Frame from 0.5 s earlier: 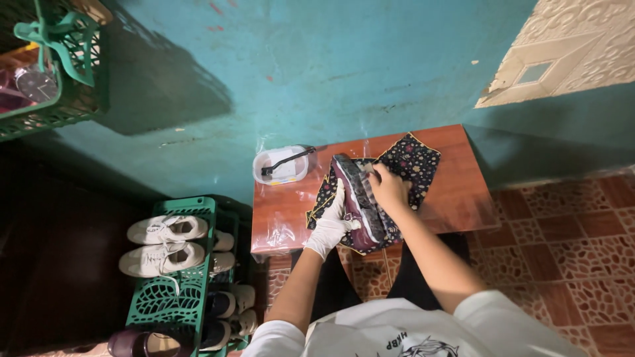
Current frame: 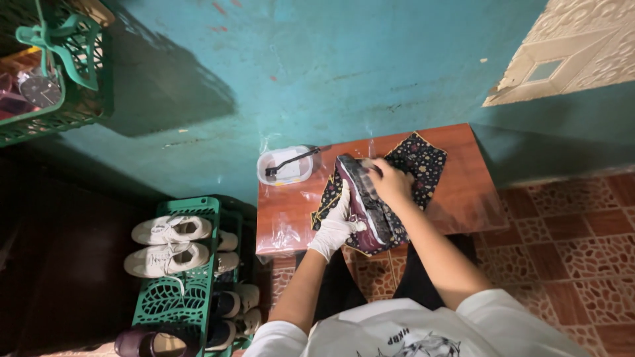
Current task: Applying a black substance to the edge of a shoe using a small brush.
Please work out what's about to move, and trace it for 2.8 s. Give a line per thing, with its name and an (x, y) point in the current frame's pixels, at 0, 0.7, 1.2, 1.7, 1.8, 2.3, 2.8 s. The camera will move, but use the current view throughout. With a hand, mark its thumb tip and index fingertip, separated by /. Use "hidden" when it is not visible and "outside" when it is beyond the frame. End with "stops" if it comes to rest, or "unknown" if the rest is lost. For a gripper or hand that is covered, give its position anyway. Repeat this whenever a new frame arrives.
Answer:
small wooden shoe brush: (375, 171) (381, 197) (381, 176) (375, 186) (379, 183) (377, 179) (374, 184)
right hand: (363, 172)/(366, 166) (376, 201)/(378, 191) (374, 177)/(378, 168) (367, 190)/(371, 178) (374, 187)/(377, 176) (370, 184)/(374, 176) (368, 188)/(372, 177)

